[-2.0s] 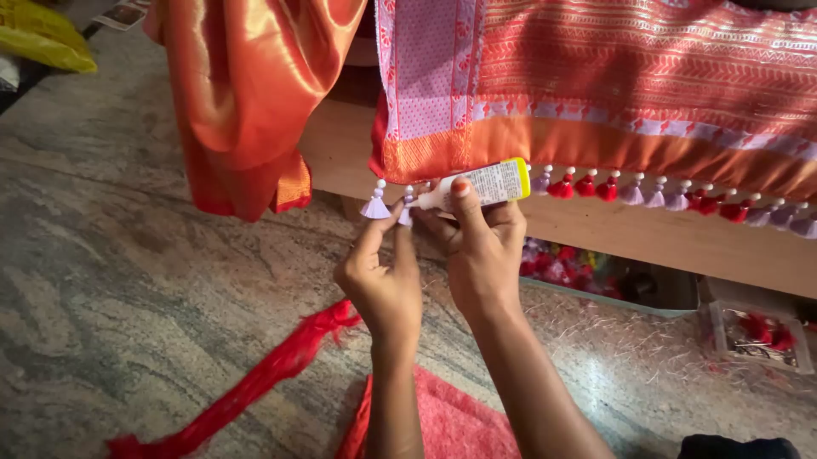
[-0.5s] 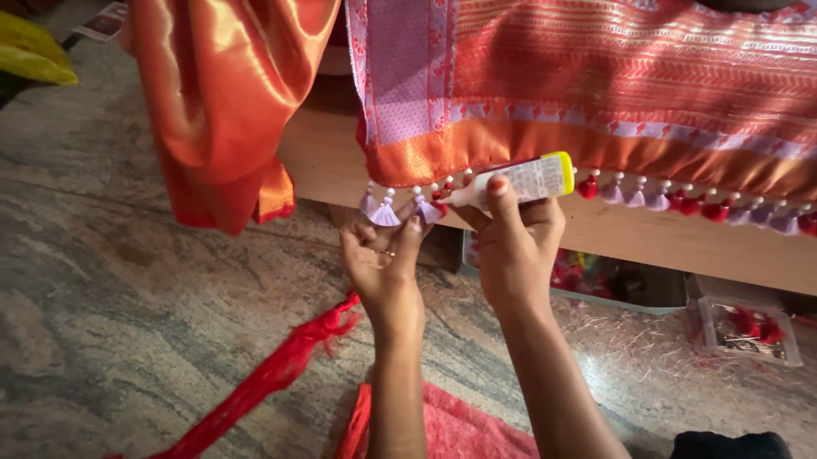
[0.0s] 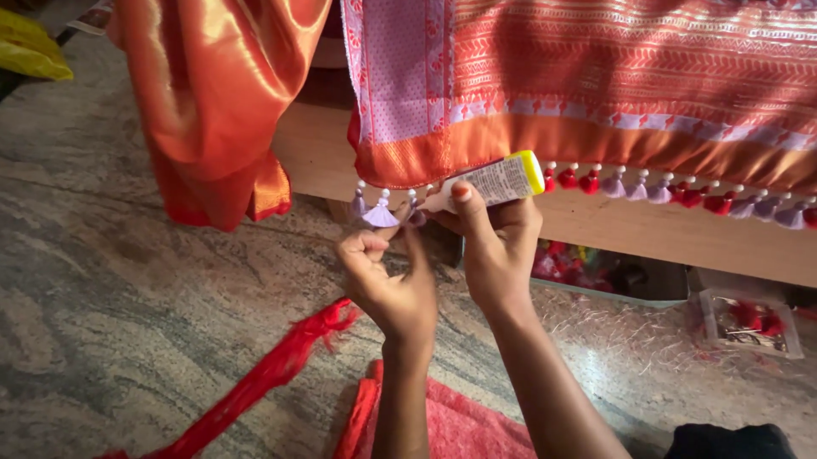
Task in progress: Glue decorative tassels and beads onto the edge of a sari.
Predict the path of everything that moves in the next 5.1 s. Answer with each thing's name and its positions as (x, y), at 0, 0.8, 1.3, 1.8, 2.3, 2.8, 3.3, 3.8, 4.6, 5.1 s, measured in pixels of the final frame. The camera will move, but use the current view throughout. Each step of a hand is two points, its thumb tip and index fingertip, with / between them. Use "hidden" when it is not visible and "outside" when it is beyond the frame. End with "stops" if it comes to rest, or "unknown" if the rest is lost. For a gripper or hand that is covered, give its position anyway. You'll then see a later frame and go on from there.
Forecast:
white glue bottle with yellow base: (489, 185) (493, 190) (537, 187) (571, 199) (620, 196) (511, 163) (493, 181) (478, 197) (516, 182) (559, 172)
left hand: (406, 226)/(383, 241) (410, 224)/(379, 239) (394, 241)/(393, 217) (418, 196)/(417, 161) (377, 227)/(414, 176) (414, 247)/(419, 199) (440, 236)/(436, 208) (437, 235)/(438, 217) (436, 236)/(424, 200) (439, 237)/(418, 194)
right hand: (465, 188)/(461, 181) (464, 191)/(465, 182) (526, 187)/(515, 178) (562, 198)/(553, 183) (611, 198)/(591, 184) (484, 182)/(478, 174) (457, 209)/(451, 206) (442, 222)/(442, 215) (477, 206)/(480, 203) (513, 196)/(513, 186)

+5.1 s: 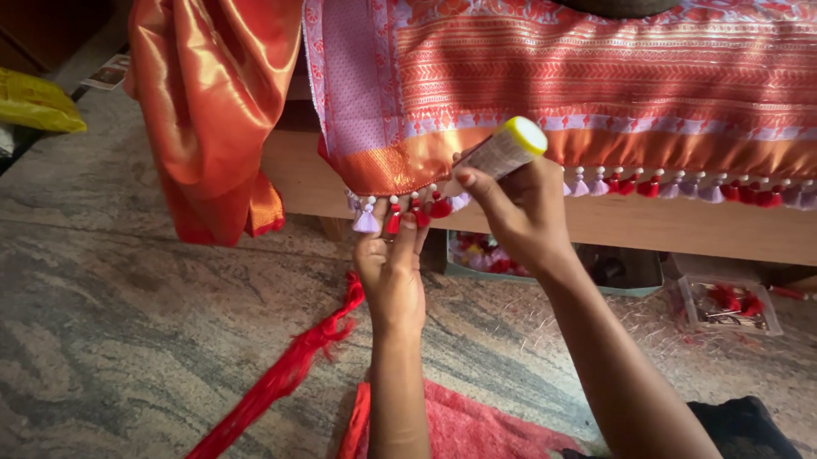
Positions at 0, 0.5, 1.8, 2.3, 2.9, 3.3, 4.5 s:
white glue bottle with yellow base: (498, 154) (494, 159) (472, 171) (468, 182) (498, 177) (492, 184) (580, 181)
left hand: (407, 216)/(391, 185) (406, 217)/(391, 186) (429, 218)/(427, 194) (433, 216)/(440, 197) (444, 224)/(436, 208) (447, 223)/(445, 211) (455, 227)/(444, 201)
right hand: (462, 176)/(464, 170) (459, 179)/(460, 169) (446, 192)/(441, 187) (441, 203)/(441, 192) (466, 197)/(465, 185) (465, 203)/(463, 194) (544, 190)/(541, 180)

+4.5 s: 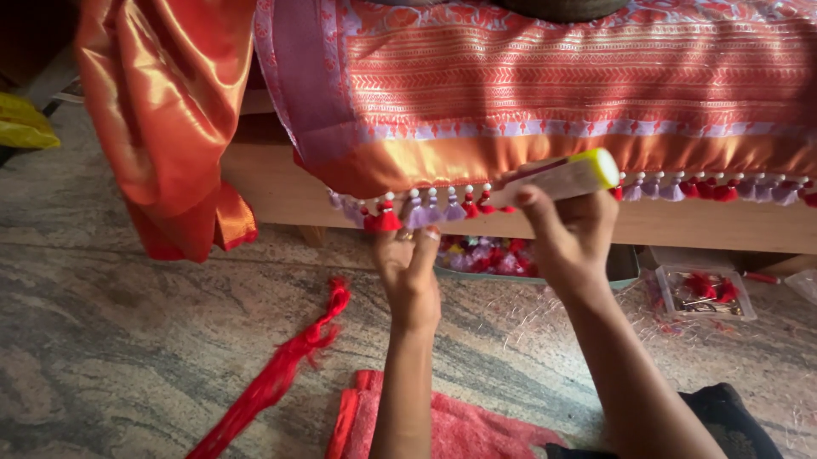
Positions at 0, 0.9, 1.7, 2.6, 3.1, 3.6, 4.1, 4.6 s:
white glue bottle with yellow base: (559, 180) (517, 179) (548, 181) (569, 184) (571, 190) (568, 195) (618, 354) outside
left hand: (436, 230)/(423, 205) (462, 216)/(459, 193) (475, 216)/(453, 187) (500, 212)/(496, 203) (503, 213)/(503, 208) (503, 214)/(502, 209) (515, 241)/(512, 228) (527, 424)/(519, 398)
right hand: (523, 190)/(521, 179) (484, 194)/(480, 186) (512, 193)/(511, 178) (538, 193)/(537, 186) (537, 196)/(535, 187) (532, 198)/(535, 184) (607, 359)/(589, 352) outside/(634, 449)

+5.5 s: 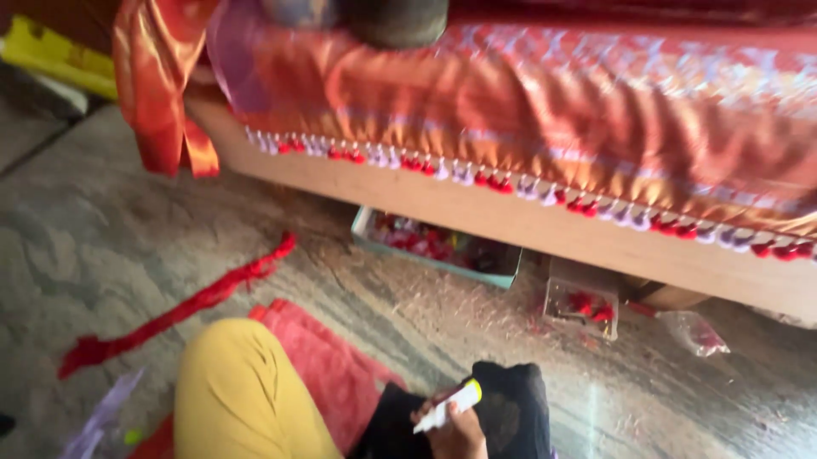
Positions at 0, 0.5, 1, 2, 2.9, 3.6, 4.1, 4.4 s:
white glue bottle with yellow base: (451, 405) (459, 406) (466, 406) (429, 195) (401, 201) (420, 199) (414, 201) (449, 196)

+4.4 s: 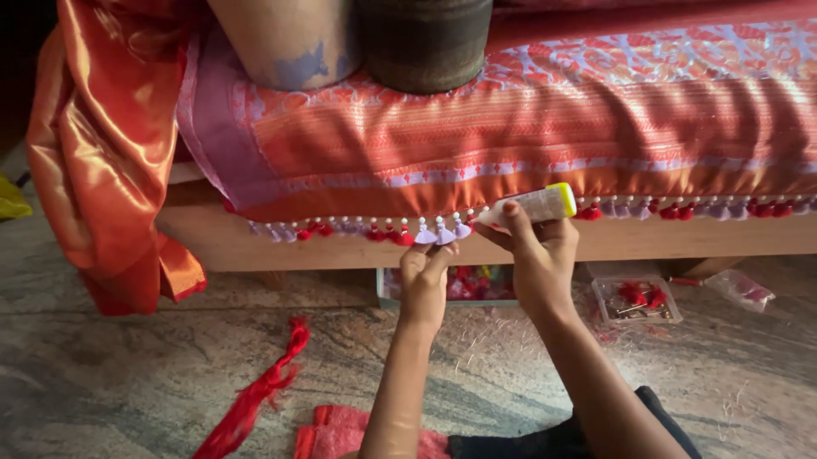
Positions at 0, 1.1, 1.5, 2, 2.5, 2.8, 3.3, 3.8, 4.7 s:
white glue bottle with yellow base: (529, 208) (505, 225) (509, 229) (539, 231) (533, 234) (525, 233) (553, 244) (646, 235) (695, 204)
left hand: (446, 246)/(447, 236) (452, 243)/(452, 246) (451, 243)/(452, 238) (461, 245)/(449, 227) (471, 250)/(439, 224) (473, 248)/(443, 224) (474, 252)/(457, 233) (480, 263)/(485, 258) (458, 234)/(473, 213)
right hand: (512, 206)/(503, 207) (482, 230)/(475, 225) (486, 232)/(479, 227) (522, 230)/(516, 227) (511, 234)/(504, 229) (505, 234)/(498, 228) (524, 244)/(524, 231) (629, 226)/(618, 230) (695, 196)/(679, 199)

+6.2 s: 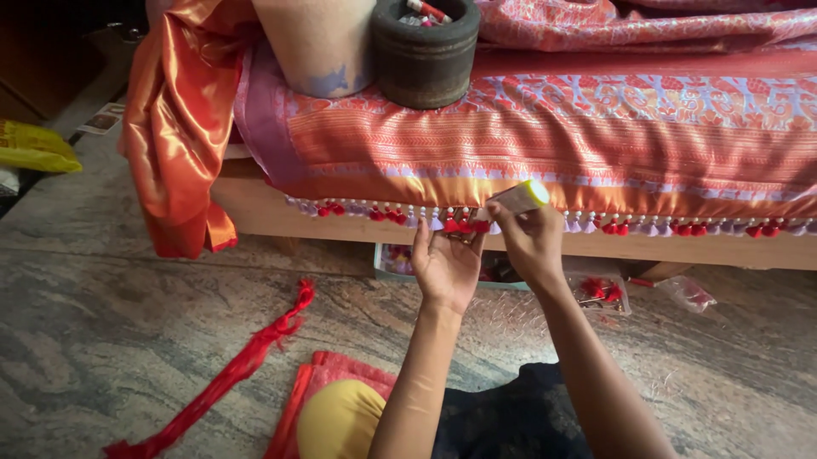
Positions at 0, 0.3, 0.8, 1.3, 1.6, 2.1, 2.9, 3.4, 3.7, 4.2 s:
white glue bottle with yellow base: (513, 201) (520, 197) (543, 193) (523, 196) (522, 200) (538, 197) (569, 204) (571, 203) (573, 202) (579, 198)
left hand: (418, 219)/(452, 198) (420, 217)/(453, 199) (438, 213)/(458, 205) (438, 215)/(464, 203) (441, 215)/(472, 202) (436, 216)/(463, 202) (488, 231)/(481, 217) (489, 232)/(470, 214) (485, 232)/(479, 222) (465, 230)/(481, 217)
right hand: (493, 206)/(493, 201) (498, 202)/(496, 199) (524, 194)/(522, 194) (503, 202)/(505, 200) (501, 203)/(505, 202) (518, 202)/(518, 200) (557, 204)/(546, 205) (562, 201)/(549, 203) (565, 199)/(557, 200) (571, 196)/(562, 194)

